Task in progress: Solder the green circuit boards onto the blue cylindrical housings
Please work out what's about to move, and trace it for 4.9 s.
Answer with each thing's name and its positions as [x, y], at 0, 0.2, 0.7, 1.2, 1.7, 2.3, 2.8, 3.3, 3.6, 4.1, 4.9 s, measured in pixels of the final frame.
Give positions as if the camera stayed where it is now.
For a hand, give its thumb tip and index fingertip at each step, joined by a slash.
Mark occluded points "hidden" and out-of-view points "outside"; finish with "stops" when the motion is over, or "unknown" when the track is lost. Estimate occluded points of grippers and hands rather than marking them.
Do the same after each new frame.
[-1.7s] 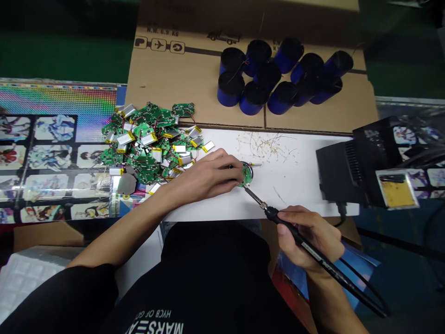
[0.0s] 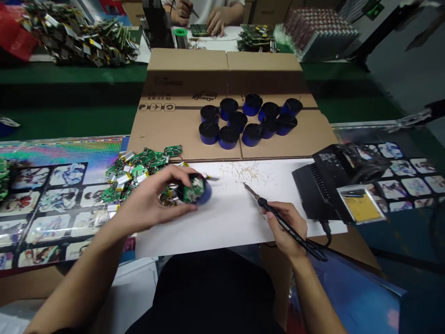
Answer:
black soldering iron: [277, 215] [280, 215] [242, 229] [211, 207] [287, 209] [276, 215] [283, 213] [264, 222] [266, 219] [238, 221] [244, 214]
blue cylindrical housing: [199, 190] [138, 132] [94, 117] [45, 124] stops
green circuit board with battery: [193, 190] [125, 125] [90, 109] [76, 118] stops
blue cylindrical housing: [209, 132] [209, 132] [209, 132] [208, 132] [214, 207] [222, 200] [218, 207] [217, 207] [220, 209] [214, 207] [214, 205]
green circuit board with battery: hidden hidden hidden [186, 195] [242, 196] [241, 203] [249, 206] [237, 213] [239, 209] [215, 213] [216, 210]
left hand: [196, 205]/[187, 186] [146, 144]/[121, 129] [125, 113]/[110, 108] [206, 142]/[201, 134] [209, 216]/[206, 210] [241, 203]/[237, 188] [224, 202]/[222, 192] [221, 202]/[221, 200] [225, 200]/[227, 198] [211, 209]/[209, 209] [215, 211]/[216, 212]
right hand: [266, 212]/[268, 204] [270, 212]/[272, 205] [227, 219]/[225, 208] [202, 207]/[200, 199] [254, 206]/[273, 199] [239, 221]/[260, 210] [243, 218]/[266, 209] [236, 223]/[249, 213] [237, 220]/[250, 211] [220, 222]/[216, 214] [220, 211]/[226, 210]

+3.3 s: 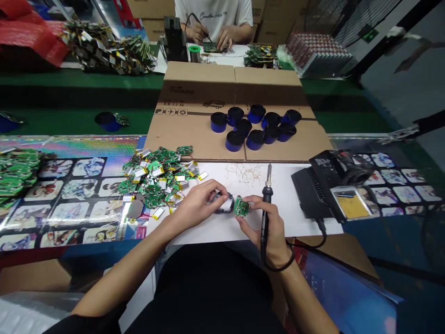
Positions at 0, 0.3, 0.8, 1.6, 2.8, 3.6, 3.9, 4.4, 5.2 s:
black soldering iron: [266, 215] [268, 212] [242, 214] [248, 207] [278, 213] [272, 223] [269, 221] [270, 221] [258, 217]
green circuit board with battery: [241, 207] [243, 203] [222, 206] stops
left hand: [228, 197]/[227, 196] [231, 196]/[232, 194] [219, 200]/[216, 202] [222, 204]/[223, 205] [217, 205]/[218, 209] stops
right hand: [240, 217]/[252, 207] [241, 214]/[254, 204] [225, 215]/[223, 207] [227, 204]/[233, 202] [270, 213]/[271, 195] [256, 219]/[257, 215] [254, 216]/[254, 214] [253, 214]/[254, 213] [236, 217]/[238, 206]

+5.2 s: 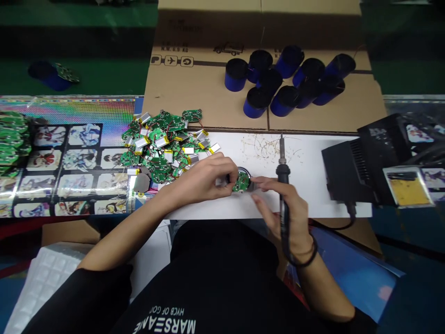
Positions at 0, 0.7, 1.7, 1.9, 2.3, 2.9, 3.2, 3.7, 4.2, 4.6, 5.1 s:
black soldering iron: [284, 199] [273, 193] [273, 195] [273, 195] [273, 194] [307, 207] [313, 230] [297, 233] stops
left hand: [231, 184]/[232, 188] [240, 187]/[240, 189] [239, 184]/[241, 184] [238, 182]/[239, 183] [238, 184]/[240, 184] [240, 186]/[243, 186] stops
right hand: [255, 198]/[260, 186] [248, 192]/[249, 179] [250, 190]/[249, 179] [250, 190]/[249, 179] [250, 190]/[249, 179] [289, 199]/[281, 183] [302, 227]/[302, 210] [282, 224]/[281, 214] [282, 223]/[281, 214] [283, 223]/[282, 216] [281, 224]/[279, 218]

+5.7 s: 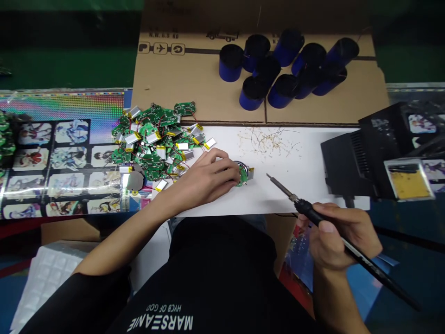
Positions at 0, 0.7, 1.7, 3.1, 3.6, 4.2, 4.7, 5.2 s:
black soldering iron: [327, 225] [313, 197] [297, 197] [241, 167] [315, 185] [302, 186] [290, 192] [266, 194]
blue cylindrical housing: [241, 173] [241, 171] [69, 33] [14, 30] stops
green circuit board with battery: [242, 175] [244, 174] [53, 13] outside stops
blue cylindrical housing: [252, 93] [252, 93] [252, 93] [207, 189] [217, 180] [217, 180] [237, 172] [238, 171]
green circuit board with battery: hidden hidden hidden [208, 150] [244, 152] [267, 171] [263, 181] [244, 180]
left hand: [237, 182]/[239, 183] [237, 184]/[239, 180] [90, 17]/[87, 43] [203, 200]/[201, 198] [254, 145]/[246, 128] [217, 195]/[223, 157] [237, 180]/[235, 163] [232, 169]/[233, 171]
right hand: [315, 216]/[318, 209] [298, 189]/[307, 177] [280, 188]/[279, 183] [224, 164]/[223, 159] [262, 179]/[292, 174] [261, 188]/[283, 173] [260, 193]/[274, 180] [247, 192]/[247, 179]

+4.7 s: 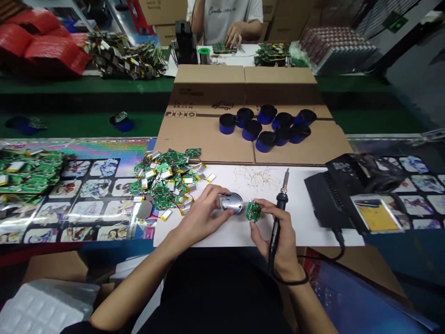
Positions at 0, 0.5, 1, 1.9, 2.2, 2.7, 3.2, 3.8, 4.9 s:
black soldering iron: [277, 223] [258, 224] [253, 222] [260, 212] [259, 212] [260, 213] [260, 212] [313, 225] [311, 227]
green circuit board with battery: [254, 212] [239, 210] [234, 208] stops
left hand: [233, 210]/[232, 196] [228, 200]/[230, 203] [229, 204]/[228, 206] [231, 207]/[232, 208] [231, 206]/[232, 207] [231, 206]/[232, 208] [233, 210]/[235, 209] [228, 202]/[227, 205] [226, 203]/[226, 207]
right hand: [253, 223]/[262, 211] [242, 222]/[240, 210] [240, 219]/[233, 207] [239, 209]/[240, 205] [237, 212]/[240, 203] [240, 209]/[239, 204] [240, 209]/[239, 204] [316, 221]/[309, 208] [300, 217]/[302, 211]

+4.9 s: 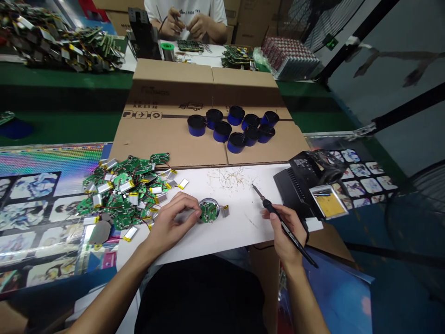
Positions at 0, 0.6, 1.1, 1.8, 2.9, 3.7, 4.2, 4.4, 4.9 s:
black soldering iron: [280, 221] [273, 231] [257, 233] [254, 234] [249, 225] [227, 221] [231, 222] [234, 220] [264, 239]
left hand: [198, 210]/[198, 215] [202, 216]/[205, 218] [200, 214]/[203, 219] [201, 215]/[203, 219] [202, 215]/[203, 219] [205, 217]/[206, 217] [205, 218]/[207, 219] [207, 217]/[209, 217] [209, 216]/[209, 216]
right hand: [271, 213]/[272, 207] [259, 228]/[262, 223] [244, 230]/[244, 225] [241, 231]/[241, 225] [232, 221]/[229, 213] [212, 219]/[206, 213] [215, 224]/[213, 212] [218, 222]/[216, 209] [262, 241]/[264, 222]

